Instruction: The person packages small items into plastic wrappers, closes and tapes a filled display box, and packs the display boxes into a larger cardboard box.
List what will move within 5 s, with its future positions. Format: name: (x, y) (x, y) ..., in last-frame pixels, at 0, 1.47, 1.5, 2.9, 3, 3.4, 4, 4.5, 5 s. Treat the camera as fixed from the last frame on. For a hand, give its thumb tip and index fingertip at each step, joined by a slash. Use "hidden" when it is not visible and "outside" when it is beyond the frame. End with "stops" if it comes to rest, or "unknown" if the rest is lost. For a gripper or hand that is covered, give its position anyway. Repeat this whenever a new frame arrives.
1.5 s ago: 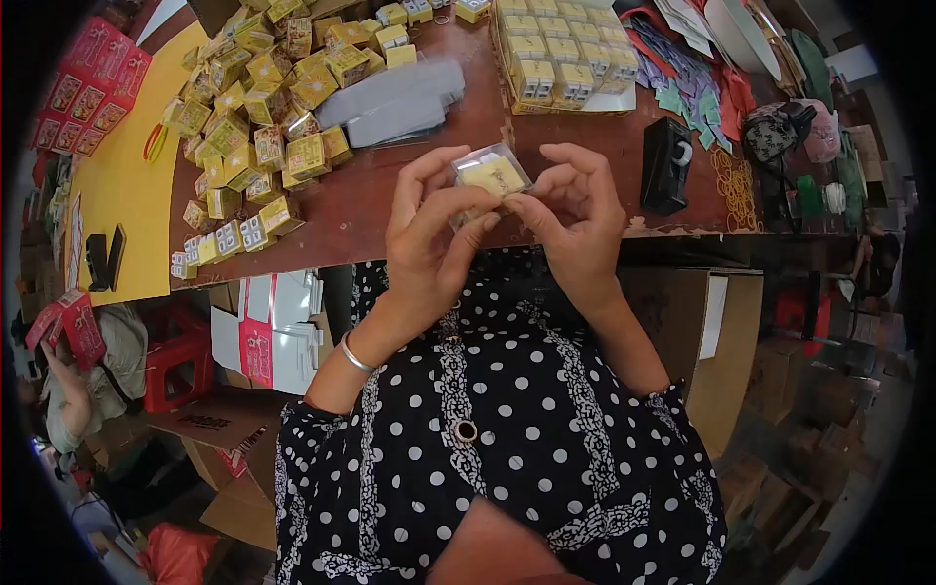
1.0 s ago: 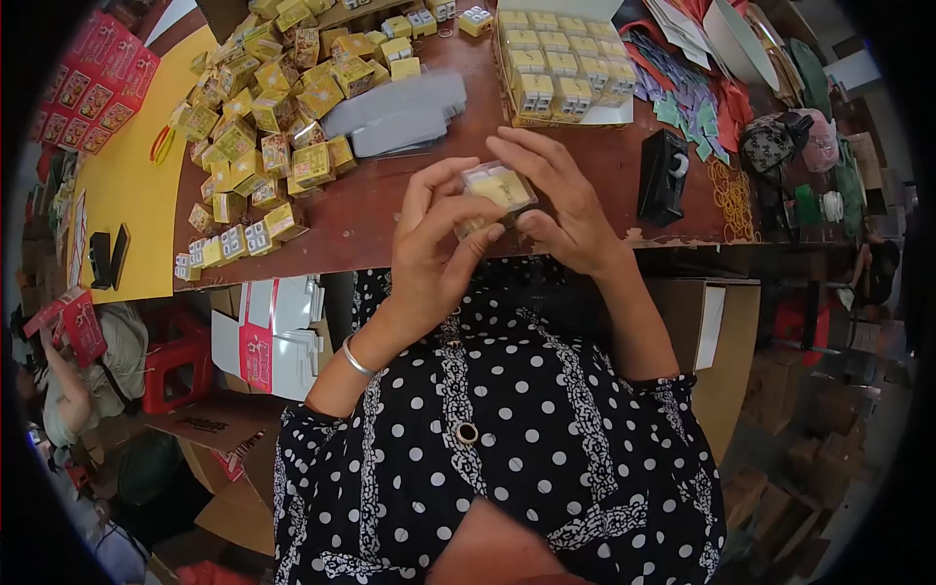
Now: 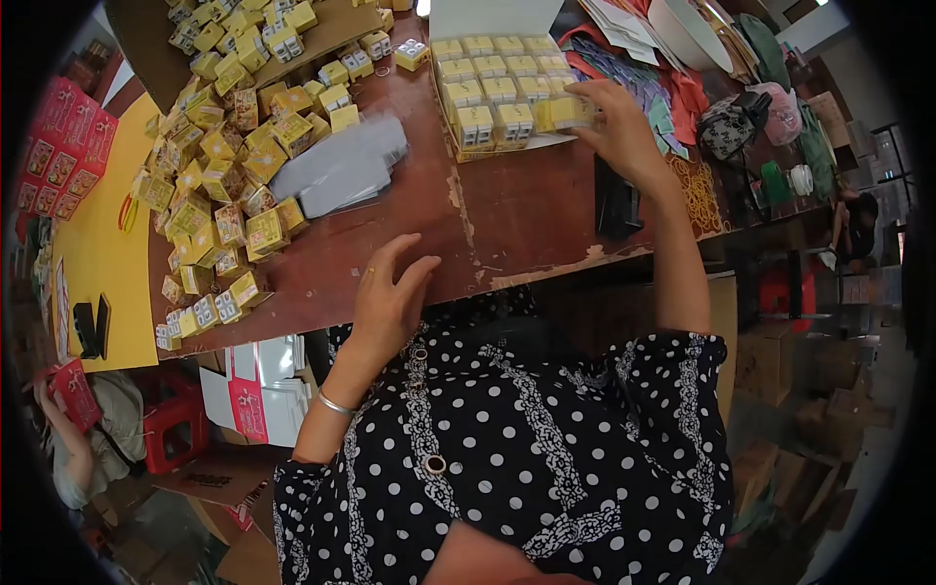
clear plastic package with yellow items: (562, 113) (540, 114) stops
clear plastic wrapper box: hidden (369, 174) (368, 180) (316, 325) (312, 330) (290, 313) (304, 306) (313, 304) (320, 310)
small yellow printed box: (265, 231) (265, 231) (265, 231) (265, 231) (265, 231) (258, 224) (294, 286) (311, 273) (323, 286)
left hand: (424, 279)/(432, 260) (340, 173)/(345, 151) (341, 182)/(348, 159) (313, 368)/(302, 317) (305, 371)/(292, 328) (285, 342)/(267, 309) (301, 328)/(273, 282) (305, 314)/(281, 266) (302, 315)/(283, 275)
right hand: (584, 124)/(575, 86) (444, 182)/(432, 138) (440, 181)/(427, 133) (299, 228)/(298, 206) (276, 242)/(263, 205) (264, 245)/(250, 203) (305, 299)/(281, 278) (323, 301)/(299, 247) (332, 289)/(322, 263)

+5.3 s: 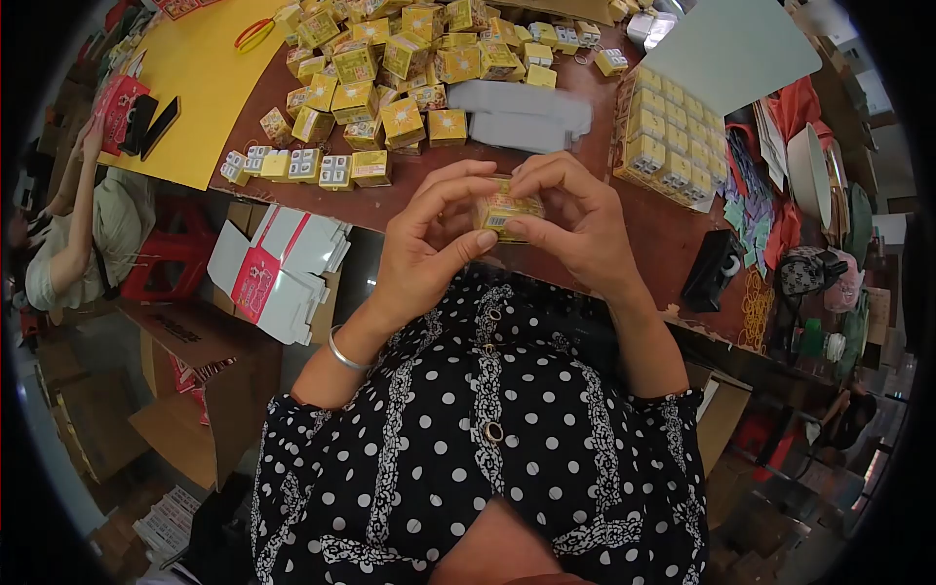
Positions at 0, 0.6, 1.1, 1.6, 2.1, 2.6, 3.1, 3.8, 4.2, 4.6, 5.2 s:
clear plastic wrapper box: (506, 231) (512, 235) (517, 237) (513, 232) (528, 229) (563, 249) (569, 235) (578, 249) (576, 245) (582, 247) (613, 238)
small yellow printed box: (507, 212) (515, 217) (520, 219) (516, 217) (533, 221) (567, 240) (572, 224) (570, 233) (569, 231) (576, 232) (609, 230)
left hand: (492, 234)/(496, 183) (503, 241)/(504, 172) (508, 237)/(502, 167) (500, 227)/(503, 176) (510, 242)/(518, 199) (547, 267)/(556, 226) (545, 256)/(551, 213) (556, 256)/(561, 213) (553, 256)/(558, 212) (560, 256)/(566, 215) (590, 267)/(615, 244)
right hand: (511, 226)/(519, 198) (525, 202)/(528, 198) (530, 192)/(530, 194) (537, 206)/(533, 202) (554, 210)/(555, 205) (590, 239)/(593, 229) (795, 292)/(788, 274) (723, 295)/(716, 294) (729, 297)/(721, 295) (708, 306)/(701, 308) (640, 276)/(639, 261)

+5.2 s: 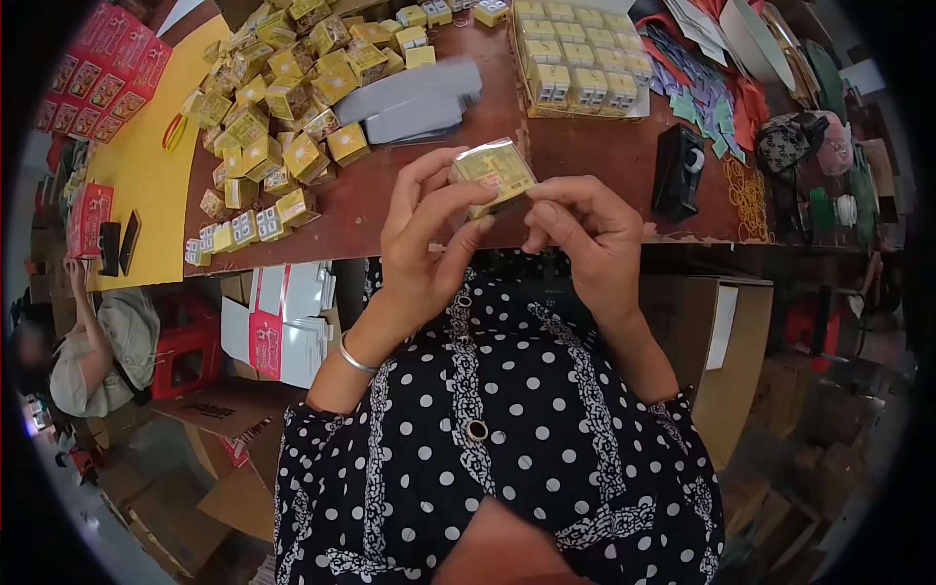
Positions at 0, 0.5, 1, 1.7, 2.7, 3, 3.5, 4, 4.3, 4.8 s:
clear plastic wrapper box: (493, 181) (487, 182) (471, 188) (414, 237) (379, 215) (367, 200) (393, 216) (429, 229) (479, 215) (417, 190)
small yellow printed box: (493, 175) (488, 178) (470, 184) (403, 254) (385, 240) (373, 217) (401, 242) (446, 250) (481, 246) (421, 212)
pale yellow keychain toy: (436, 10) (436, 10) (436, 10) (436, 10) (431, 23) (428, 30) (484, 132) (458, 172) (443, 144) (491, 104)
left hand: (486, 220)/(492, 187) (476, 222)/(478, 187) (465, 226)/(455, 189) (396, 279)/(404, 215) (376, 260)/(379, 210) (368, 236)/(358, 191) (376, 253)/(394, 186) (403, 267)/(443, 177) (454, 288)/(454, 200) (413, 234)/(398, 178)
right hand: (543, 208)/(534, 193) (517, 184)/(536, 146) (489, 219)/(472, 159) (381, 102)/(380, 79) (452, 30)/(438, 6) (447, 47)/(438, 11) (519, 153)/(483, 99) (485, 205)/(462, 143) (479, 181)/(466, 132) (532, 141)/(530, 77)

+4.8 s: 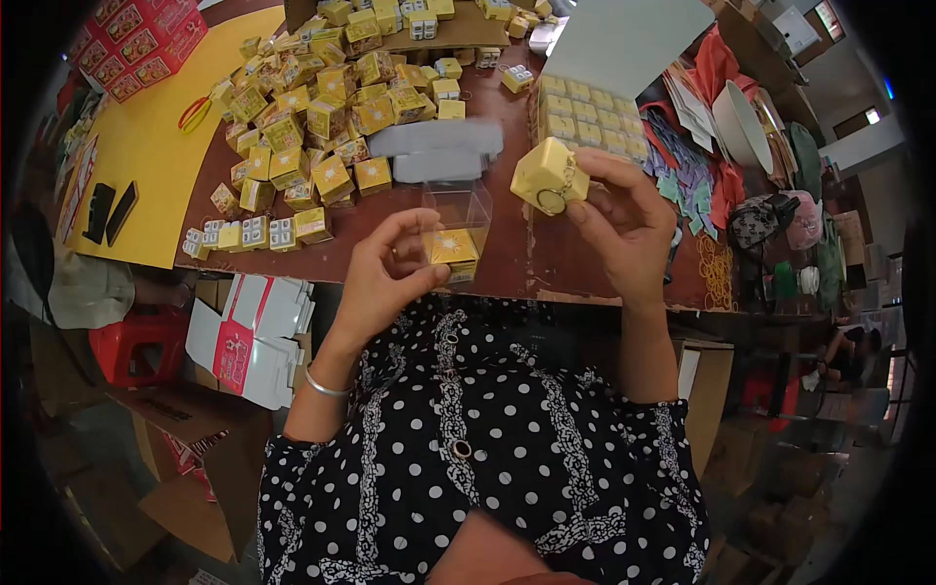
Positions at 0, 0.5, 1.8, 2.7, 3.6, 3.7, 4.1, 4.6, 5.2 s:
clear plastic wrapper box: (453, 231) (486, 251) (441, 275) (467, 262) (469, 256) (471, 254) (469, 252) (469, 252) (475, 246)
small yellow printed box: (453, 252) (483, 273) (440, 295) (466, 284) (466, 279) (468, 278) (467, 277) (468, 278) (474, 273)
pale yellow keychain toy: (548, 175) (492, 219) (441, 260) (470, 246) (470, 241) (472, 239) (470, 237) (471, 237) (477, 232)
left hand: (444, 269)/(437, 217) (472, 287)/(467, 225) (437, 259)/(437, 225) (458, 255)/(458, 215) (462, 256)/(462, 206) (461, 253)/(459, 202) (460, 254)/(455, 197) (456, 251)/(451, 200) (470, 256)/(459, 194)
right hand: (567, 209)/(578, 160) (527, 241)/(517, 198) (468, 252)/(468, 237) (476, 236)/(469, 211) (479, 230)/(461, 210) (479, 223)/(463, 206) (478, 211)/(465, 198) (503, 193)/(475, 195) (488, 233)/(478, 200)

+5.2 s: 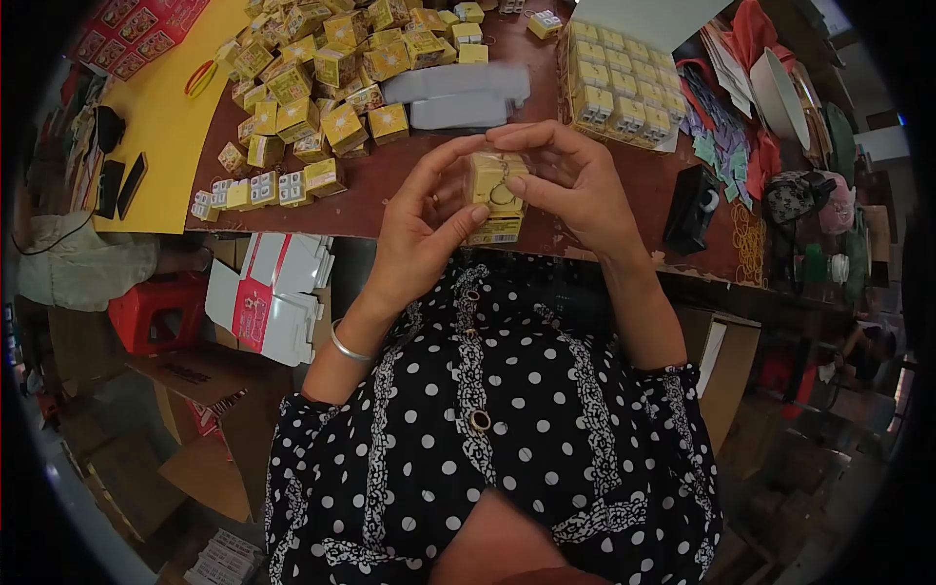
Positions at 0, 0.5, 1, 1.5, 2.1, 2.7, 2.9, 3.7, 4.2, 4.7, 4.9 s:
clear plastic wrapper box: (497, 197) (496, 201) (491, 207) (490, 206) (500, 240) (491, 307) (494, 306) (489, 310) (487, 314) (494, 258) (506, 248)
small yellow printed box: (496, 228) (494, 234) (489, 238) (489, 233) (498, 268) (489, 328) (491, 329) (486, 333) (484, 336) (494, 287) (505, 278)
pale yellow keychain toy: (499, 181) (498, 190) (492, 194) (491, 192) (501, 225) (493, 298) (496, 298) (491, 300) (488, 304) (494, 243) (505, 236)
left hand: (491, 209)/(479, 139) (491, 219)/(479, 139) (487, 221)/(481, 149) (484, 210)/(482, 156) (488, 246)/(483, 186) (482, 280)/(486, 272) (488, 271)/(485, 268) (481, 271)/(479, 272) (470, 316)/(483, 288) (477, 274)/(478, 248) (488, 260)/(484, 236)
right hand: (511, 183)/(500, 146) (516, 172)/(508, 150) (509, 177)/(503, 170) (514, 169)/(500, 162) (520, 191)/(513, 186) (507, 276)/(508, 267) (511, 273)/(511, 273) (503, 272)/(503, 275) (511, 304)/(504, 287) (719, 214)/(715, 202) (714, 234)/(711, 237)

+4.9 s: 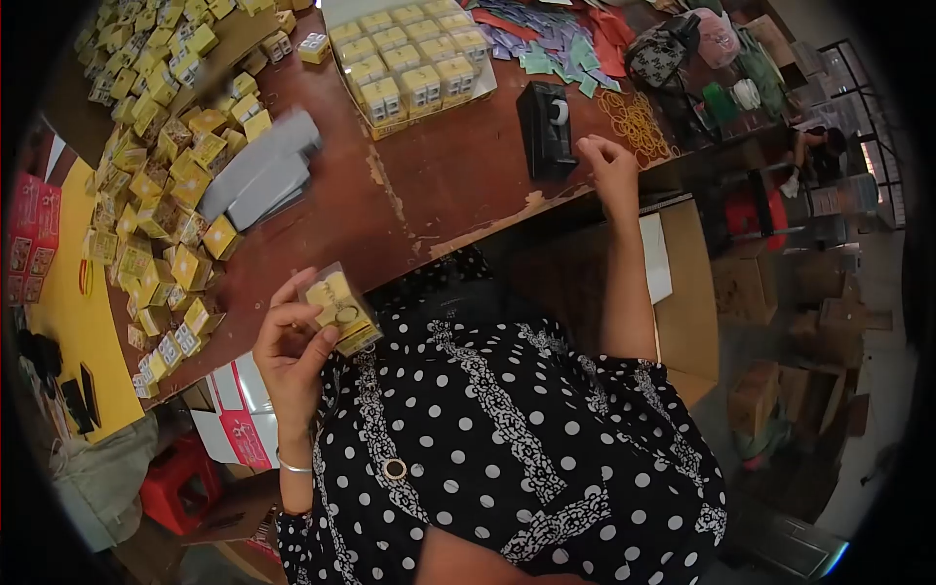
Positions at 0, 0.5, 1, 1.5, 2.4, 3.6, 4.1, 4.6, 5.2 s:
clear plastic wrapper box: (341, 309) (354, 301) (339, 280) (332, 250) (341, 250) (509, 57) (492, 56) (478, 61) (475, 89)
small yellow printed box: (355, 335) (367, 326) (355, 308) hidden hidden (492, 59) (488, 59) hidden hidden
pale yellow keychain toy: (333, 298) (347, 289) (333, 268) (330, 247) (340, 247) (524, 55) hidden hidden (474, 84)
left hand: (332, 329)/(314, 311) (347, 319)/(330, 297) (339, 305)/(324, 283) (344, 287)/(342, 267) (350, 289)/(337, 270) (372, 219)/(383, 195) (428, 125)/(436, 71) (431, 123)/(434, 67) (365, 82)/(335, 69)
right hand: (580, 142)/(582, 146) (580, 152)/(573, 160) (561, 178)/(558, 177) (363, 266)/(350, 254) (358, 281)/(330, 209) (540, 70)/(535, 40) (521, 64)/(499, 33) (492, 93)/(470, 46) (476, 68)/(494, 58)

